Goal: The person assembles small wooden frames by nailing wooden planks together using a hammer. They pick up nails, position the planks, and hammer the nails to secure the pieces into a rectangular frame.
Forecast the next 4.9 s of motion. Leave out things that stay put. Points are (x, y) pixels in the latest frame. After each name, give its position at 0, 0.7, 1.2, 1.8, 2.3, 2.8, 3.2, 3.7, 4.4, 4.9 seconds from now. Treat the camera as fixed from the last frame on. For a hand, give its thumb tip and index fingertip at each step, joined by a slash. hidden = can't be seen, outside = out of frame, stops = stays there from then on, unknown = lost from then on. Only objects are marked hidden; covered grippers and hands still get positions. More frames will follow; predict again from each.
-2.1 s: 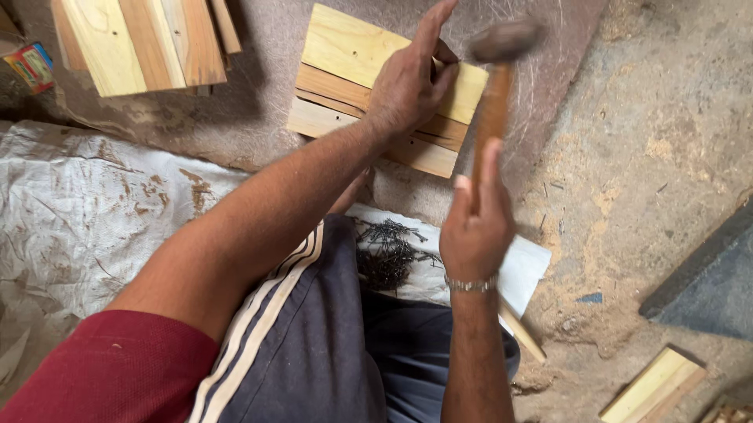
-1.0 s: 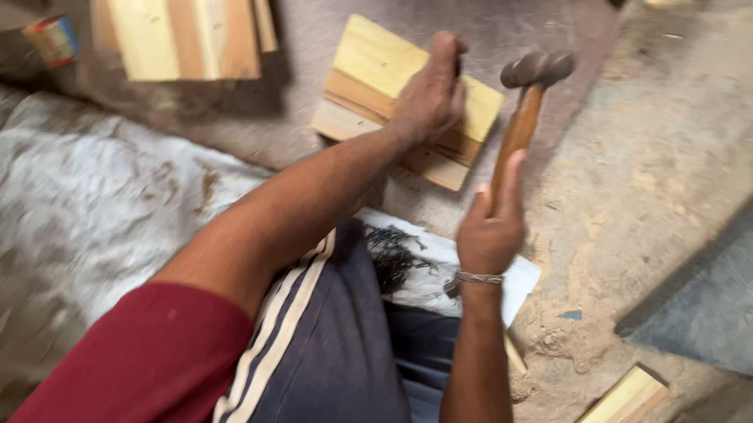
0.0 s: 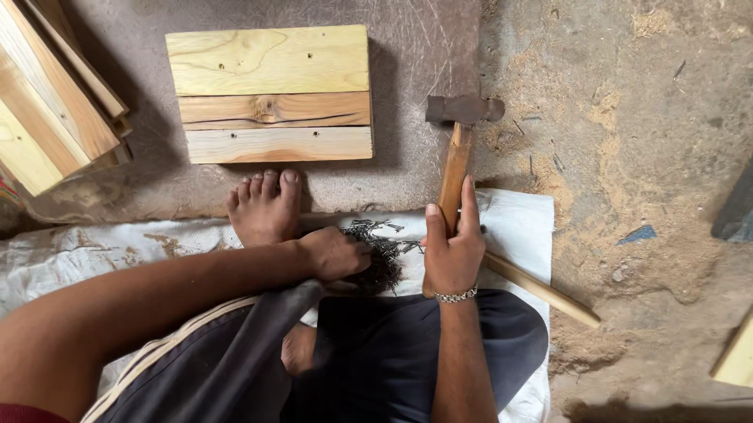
ball-peen hammer with wooden handle: (458, 159) (427, 160) stops
wooden frame of yellow, brown and pale planks: (272, 95) (272, 95) (299, 87) (301, 82) (301, 82) (297, 82) (303, 80) (308, 82) (310, 82) (306, 87)
left hand: (356, 274)/(355, 260) (270, 150)/(270, 141) (234, 8)/(232, 19) (232, 10)/(235, 26) (238, 12)/(237, 22) (231, 21)/(229, 28) (238, 19)/(238, 21) (231, 19)/(239, 24) outside (244, 4)/outside
right hand: (431, 209)/(469, 181) (445, 204)/(485, 178) (262, 161)/(248, 142) (259, 154)/(256, 138) (255, 153)/(250, 134) (255, 150)/(251, 134) (262, 142)/(254, 135) (238, 124)/(234, 96) (264, 112)/(257, 61) (276, 37)/(269, 21)

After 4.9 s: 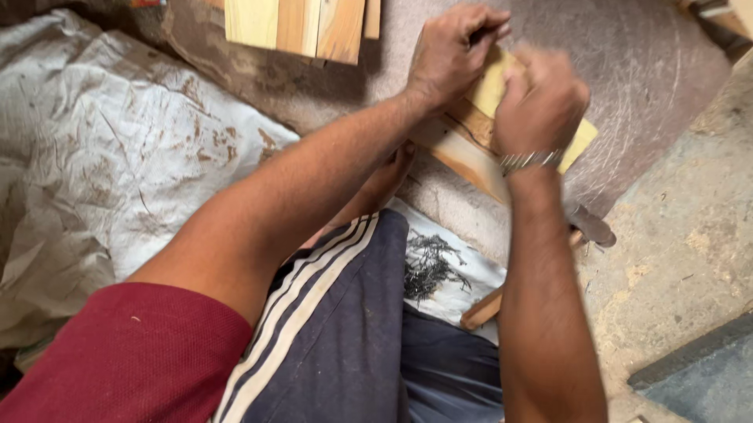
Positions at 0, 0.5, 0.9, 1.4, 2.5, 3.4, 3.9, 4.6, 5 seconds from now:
ball-peen hammer with wooden handle: (576, 237) (576, 237) (576, 237) (576, 237) (576, 237) (576, 237) (546, 260) (559, 208) (537, 97)
left hand: (505, 29)/(504, 17) (505, 27)/(503, 17) (510, 23)/(507, 18) (503, 30)/(496, 21) (500, 37)/(492, 38) (498, 40)/(508, 26) (498, 42)/(504, 36) (501, 51)/(518, 19) (496, 47)/outside
right hand: (509, 75)/(516, 61) (499, 68)/(505, 56) (424, 159)/(481, 84) (415, 144)/(458, 103) (416, 144)/(461, 102) (504, 83)/(524, 54) (492, 277)/(509, 279) (503, 254)/(555, 232) (495, 180)/(546, 138)

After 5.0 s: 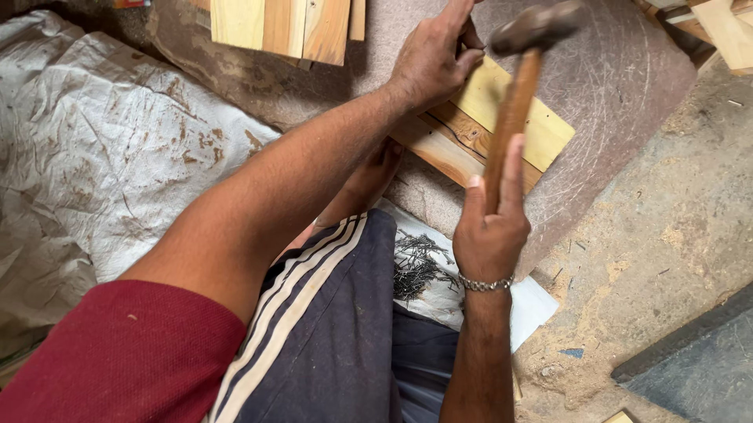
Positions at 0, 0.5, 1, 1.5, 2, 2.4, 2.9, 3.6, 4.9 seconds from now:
ball-peen hammer with wooden handle: (518, 100) (512, 97) (509, 93) (493, 99) (535, 107) (530, 252) (522, 248) (516, 244) (491, 278)
left hand: (478, 51)/(481, 0) (475, 50)/(477, 19) (462, 34)/outside (462, 30)/outside (465, 30)/outside (461, 35)/(464, 7) (372, 262)/(377, 259) (380, 270)/(385, 264) (389, 166)/(390, 164)
right hand: (480, 180)/(527, 139) (475, 172)/(520, 126) (478, 170)/(518, 129) (468, 174)/(507, 137) (483, 183)/(531, 148) (482, 272)/(524, 263) (464, 256)/(496, 248) (463, 254)/(492, 245) (523, 223)/(539, 210)

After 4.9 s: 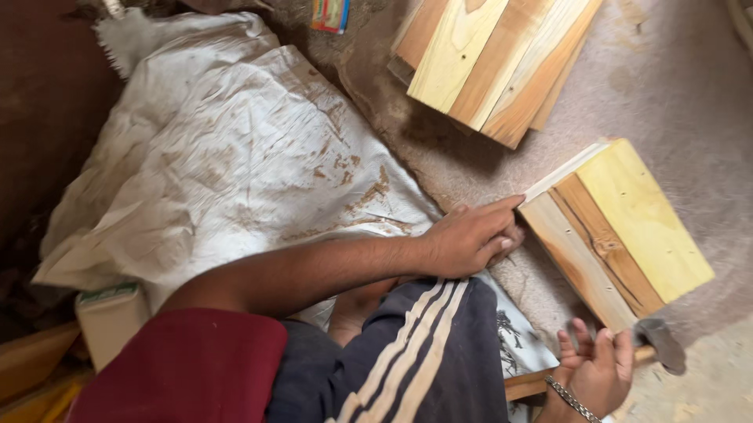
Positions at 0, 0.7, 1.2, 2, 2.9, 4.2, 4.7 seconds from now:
wooden frame of yellow, brown and pale planks: (612, 230) (613, 235) (624, 250) (613, 238) (618, 245) (669, 264) outside
left hand: (502, 243)/(503, 241) (505, 248)/(509, 244) (509, 227)/(514, 222) (647, 254)/(651, 252) (537, 196)/(555, 163) (539, 223)/(572, 188) (535, 254)/(547, 244)
right hand: (607, 337)/(624, 327) (603, 327)/(604, 320) (568, 324)/(591, 316) (593, 270)/(629, 268) (618, 316)/(646, 313) (746, 334)/outside outside

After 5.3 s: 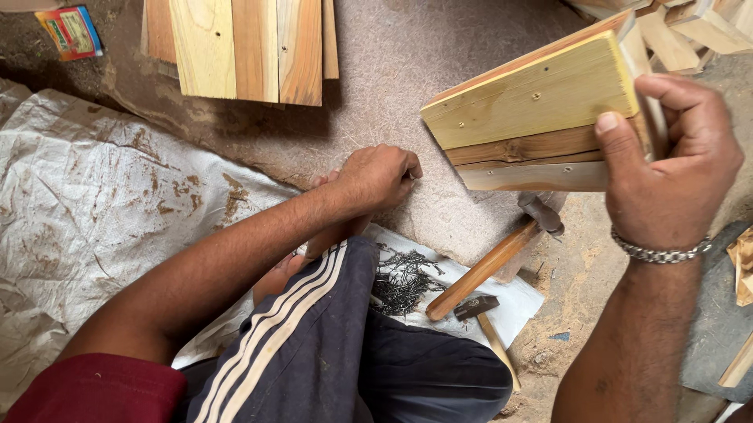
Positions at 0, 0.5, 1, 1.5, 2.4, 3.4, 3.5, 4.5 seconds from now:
ball-peen hammer with wooden handle: (501, 253) (501, 253) (501, 253) (581, 280) (625, 258) (634, 273) (663, 298) (557, 288)
wooden frame of yellow, brown and pale planks: (544, 115) (559, 169) (569, 153) (567, 148) (561, 145) (566, 146) (565, 145) (536, 97)
left hand: (406, 186)/(411, 179) (520, 173)/(615, 60) (536, 167)/(558, 106) (536, 160)/(561, 103) (537, 155)/(559, 111) (534, 154)/(557, 114) (542, 155)/(564, 103) (540, 24)/(509, 4)
right hand: (618, 115)/(638, 100) (537, 173)/(633, 126) (457, 275)/(485, 278) (513, 336)/(538, 317) (534, 345)/(587, 323) (539, 353)/(594, 333) (551, 363)/(607, 345) (514, 323)/(536, 298)

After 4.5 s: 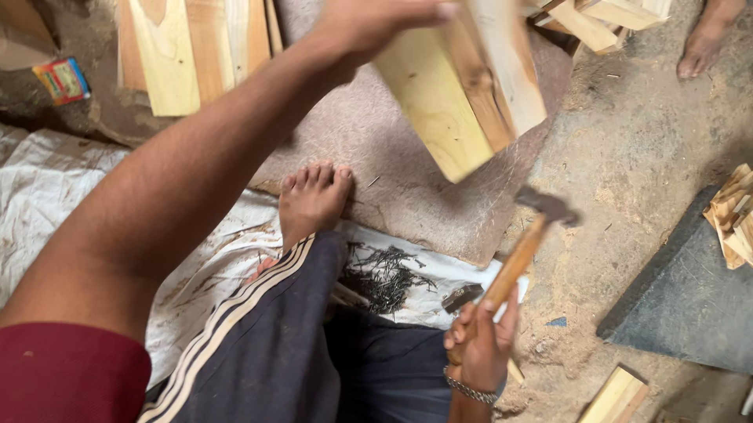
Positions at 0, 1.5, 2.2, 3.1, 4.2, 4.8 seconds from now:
ball-peen hammer with wooden handle: (520, 256) (486, 254) stops
wooden frame of yellow, brown and pale planks: (465, 82) (402, 122) (402, 122) (402, 122) (389, 120) (389, 119)
left hand: (446, 17)/(427, 8) (332, 93)/(327, 80) (354, 189)/(338, 180) (378, 159)/(387, 151) (453, 100)/(455, 92) (449, 97)/(450, 90)
right hand: (492, 301)/(513, 277) (425, 193)/(442, 174) (450, 289)/(456, 279) (463, 230)/(470, 220) (455, 123)/(456, 108) (474, 195)/(506, 183)

